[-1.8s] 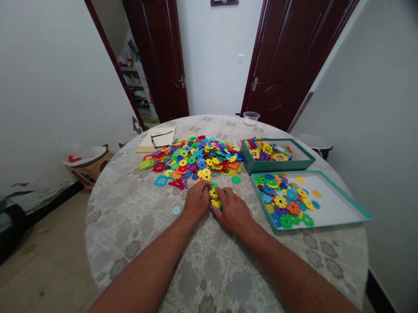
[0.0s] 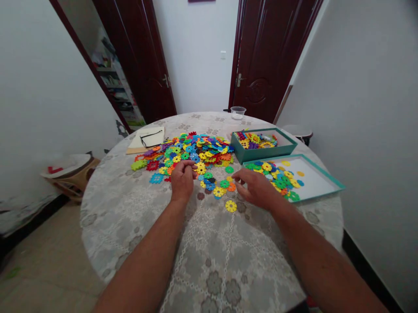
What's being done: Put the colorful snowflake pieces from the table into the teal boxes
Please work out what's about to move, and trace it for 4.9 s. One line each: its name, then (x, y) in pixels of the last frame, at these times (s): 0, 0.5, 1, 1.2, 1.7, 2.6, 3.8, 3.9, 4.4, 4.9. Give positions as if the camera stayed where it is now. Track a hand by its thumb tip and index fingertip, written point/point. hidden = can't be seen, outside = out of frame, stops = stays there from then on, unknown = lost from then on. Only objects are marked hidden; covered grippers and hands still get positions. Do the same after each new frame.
small pale blue snowflake piece: (174, 203) (174, 203) (179, 201) (195, 197) (208, 191) hidden hidden hidden (204, 201) hidden
yellow snowflake piece: (231, 206) (231, 205) (227, 192) (217, 189) (221, 187) hidden hidden hidden hidden hidden
left hand: (191, 168)/(194, 165) (164, 211)/(164, 203) (177, 207)/(178, 203) (194, 201)/(194, 198) (209, 195)/(208, 182) (206, 189)/(207, 177) (211, 191)/(211, 179) (211, 190)/(211, 179) (210, 189)/(211, 174) (213, 191)/(216, 171)
right hand: (239, 184)/(234, 180) (233, 210)/(232, 205) (227, 196)/(225, 198) (222, 192)/(218, 189) (224, 191)/(226, 184) (217, 198)/(213, 186) (215, 195)/(211, 191) (215, 195)/(210, 191) (215, 190)/(211, 179) (214, 188)/(211, 180)

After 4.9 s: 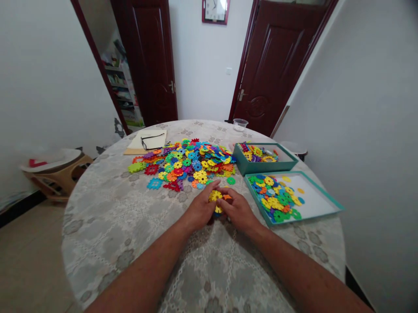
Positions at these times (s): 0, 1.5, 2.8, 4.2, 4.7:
handful of mostly yellow snowflake pieces: (217, 199) (278, 192) hidden hidden hidden
small bunch of orange and dark pieces: hidden (227, 200) (228, 210) (219, 206) (274, 184)
left hand: (217, 202)/(221, 181) (212, 221)/(212, 208) (212, 212)/(210, 212) (216, 216)/(216, 207) (212, 215)/(212, 211)
right hand: (218, 200)/(215, 191) (230, 203)/(230, 199) (229, 209)/(227, 206) (224, 207)/(217, 202) (271, 181)/(270, 176)

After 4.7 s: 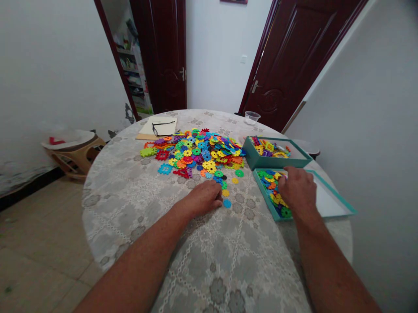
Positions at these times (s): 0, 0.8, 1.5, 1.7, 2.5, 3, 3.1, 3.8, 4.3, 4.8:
small bunch of blue, yellow and green discs: (226, 197) (226, 189) (225, 189) (224, 187) hidden hidden hidden hidden hidden hidden
handful of blue and yellow snowflake pieces: hidden hidden hidden hidden (219, 180) (225, 186) (225, 186) (217, 187) (215, 190) (220, 186)
left hand: (219, 203)/(219, 199) (217, 196)/(219, 195) (220, 191)/(221, 191) (221, 192)/(225, 187) (211, 187)/(213, 179) (219, 193)/(223, 187) (219, 195)/(221, 183) (219, 198)/(212, 184) (219, 198)/(207, 181) (220, 199)/(215, 187)
right hand: (282, 176)/(282, 171) (229, 197)/(227, 195) (226, 196)/(222, 190) (226, 193)/(223, 190) (235, 184)/(235, 171) (233, 184)/(233, 175) (233, 184)/(233, 174) (216, 173)/(207, 167) (209, 183)/(201, 178) (226, 180)/(214, 175)

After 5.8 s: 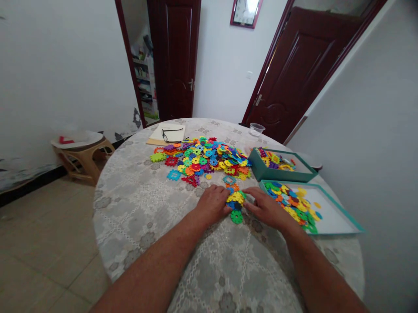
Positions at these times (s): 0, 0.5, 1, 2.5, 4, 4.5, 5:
handful of blue and yellow snowflake pieces: (234, 199) (236, 201) (235, 200) (229, 194) (290, 195) hidden hidden
left hand: (229, 210)/(230, 197) (232, 211)/(233, 197) (230, 202)/(231, 197) (224, 199)/(234, 181) (226, 210)/(230, 198) (228, 204)/(229, 198) (225, 207)/(230, 193)
right hand: (245, 204)/(240, 194) (240, 206)/(237, 193) (238, 210)/(233, 194) (228, 200)/(225, 192) (242, 208)/(240, 193) (233, 208)/(233, 201) (232, 209)/(230, 198)

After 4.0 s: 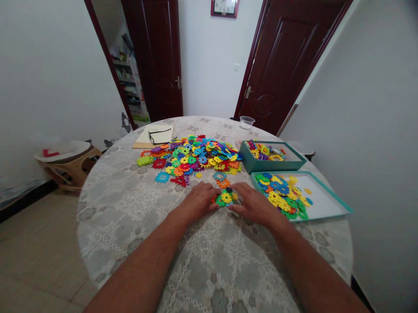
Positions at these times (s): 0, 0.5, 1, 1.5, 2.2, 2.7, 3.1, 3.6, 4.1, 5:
handful of green, yellow and black pieces: (226, 198) (223, 197) (221, 198) (221, 197) (234, 194) (273, 178) hidden hidden hidden hidden
left hand: (217, 207)/(221, 194) (219, 201)/(220, 195) (216, 204)/(221, 189) (217, 204)/(220, 194) (218, 202)/(220, 195) (218, 202)/(221, 195) (218, 202)/(221, 195) (216, 199)/(214, 194) (215, 200)/(212, 197) (214, 201)/(216, 193)
right hand: (232, 204)/(230, 189) (224, 204)/(224, 198) (223, 206)/(221, 194) (226, 205)/(223, 198) (238, 195)/(234, 193) (273, 180)/(269, 176) (258, 183)/(252, 180) (234, 193)/(234, 192) (230, 195)/(228, 194) (220, 200)/(221, 197)

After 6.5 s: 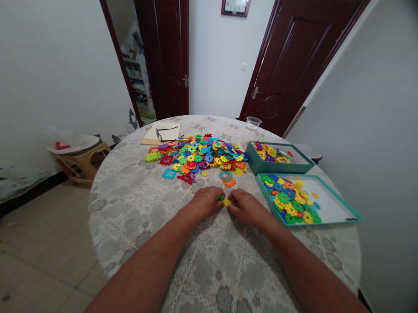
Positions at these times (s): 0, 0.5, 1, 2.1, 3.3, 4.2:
small bunch of green, orange and yellow pieces: (224, 200) (224, 200) (223, 196) (245, 194) hidden hidden
orange square piece: (229, 183) (229, 183) (229, 183) (230, 184) (224, 184) (233, 222)
light blue square piece: (226, 176) (226, 176) (226, 176) (226, 176) (226, 176) (224, 186)
left hand: (221, 204)/(223, 201) (220, 204)/(224, 199) (222, 199)/(223, 195) (227, 189)/(230, 181) (217, 191)/(220, 187) (221, 194)/(221, 189)
right hand: (231, 207)/(231, 204) (231, 205)/(225, 200) (229, 201)/(227, 200) (239, 185)/(238, 185) (226, 186)/(226, 182) (229, 188)/(226, 193)

